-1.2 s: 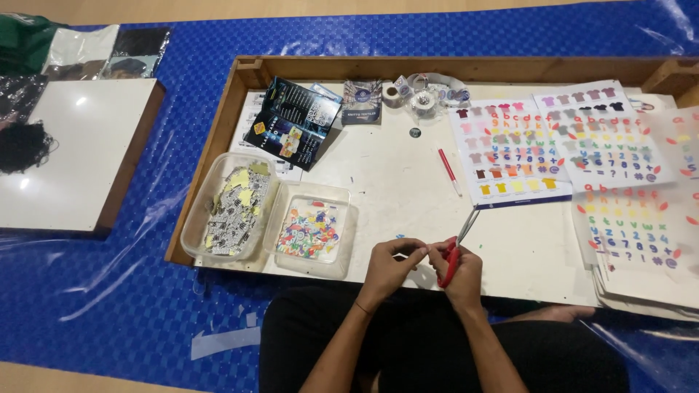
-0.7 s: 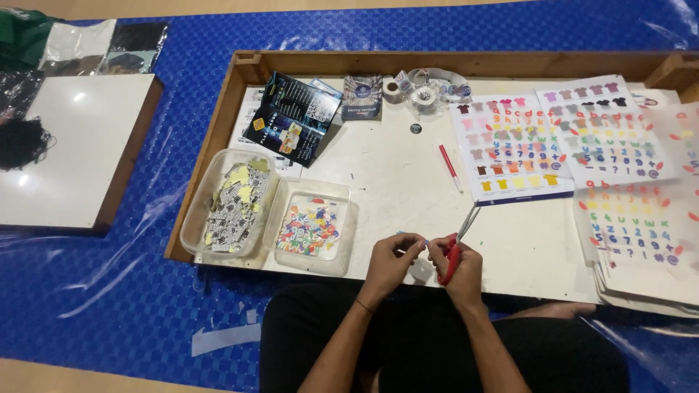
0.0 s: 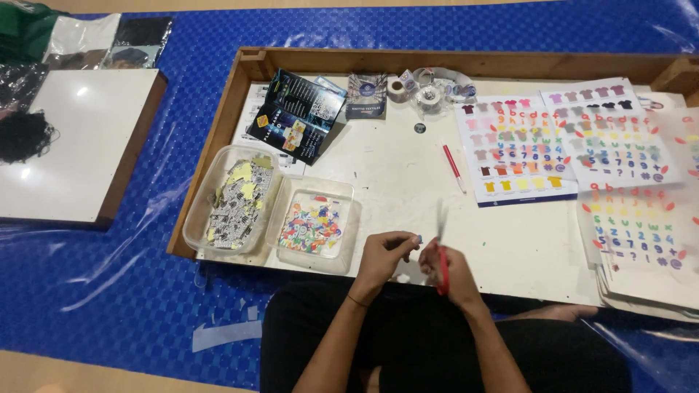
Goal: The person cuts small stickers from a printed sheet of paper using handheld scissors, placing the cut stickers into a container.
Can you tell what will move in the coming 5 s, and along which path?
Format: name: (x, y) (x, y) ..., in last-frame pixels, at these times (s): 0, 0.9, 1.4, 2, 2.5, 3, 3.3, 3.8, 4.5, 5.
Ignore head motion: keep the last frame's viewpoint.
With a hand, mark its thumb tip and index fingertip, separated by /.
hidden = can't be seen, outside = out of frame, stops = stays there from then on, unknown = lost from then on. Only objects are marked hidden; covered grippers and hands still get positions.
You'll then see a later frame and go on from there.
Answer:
red-handled scissors: (440, 247) (424, 255) (424, 255) (422, 259) (420, 260) (419, 261) (418, 260) (445, 245) (453, 243) (450, 243)
small blue sticker: (418, 239) (417, 236) (416, 238) (412, 238) (408, 236) (404, 236) (401, 234) (419, 252) (424, 241) (426, 242)
left hand: (417, 240)/(418, 241) (417, 236)/(417, 236) (418, 238)/(418, 238) (412, 239)/(412, 239) (407, 243)/(410, 239) (405, 247)/(405, 244) (405, 248)/(404, 247) (414, 257)/(415, 252) (423, 247)/(422, 244) (424, 244)/(424, 243)
right hand: (427, 246)/(422, 263) (412, 254)/(414, 282) (409, 253)/(418, 285) (408, 258)/(421, 290) (406, 264)/(426, 293) (405, 269)/(433, 294) (404, 270)/(437, 295) (418, 254)/(421, 252) (428, 249)/(429, 253) (425, 251)/(428, 253)

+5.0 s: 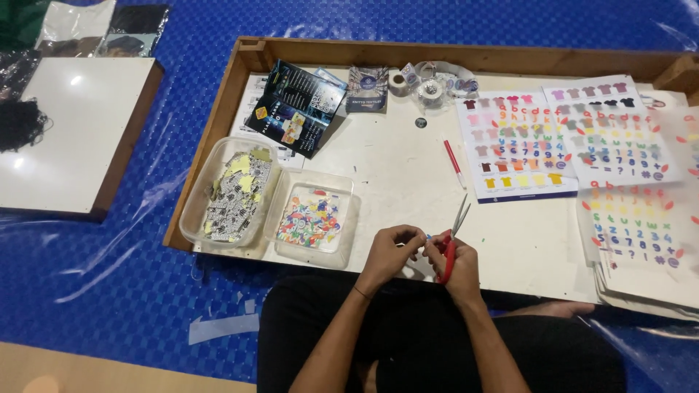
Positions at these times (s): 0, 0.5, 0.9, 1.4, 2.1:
red-handled scissors: (452, 238) (455, 239) (423, 251) stops
small blue sticker: (427, 237) (429, 237) (419, 224) stops
left hand: (425, 238)/(425, 238) (423, 242)/(423, 241) (414, 229)/(419, 230) (418, 234)/(420, 234) (420, 234)/(422, 233)
right hand: (427, 246)/(429, 248) (429, 243)/(431, 247) (412, 247)/(410, 277) stops

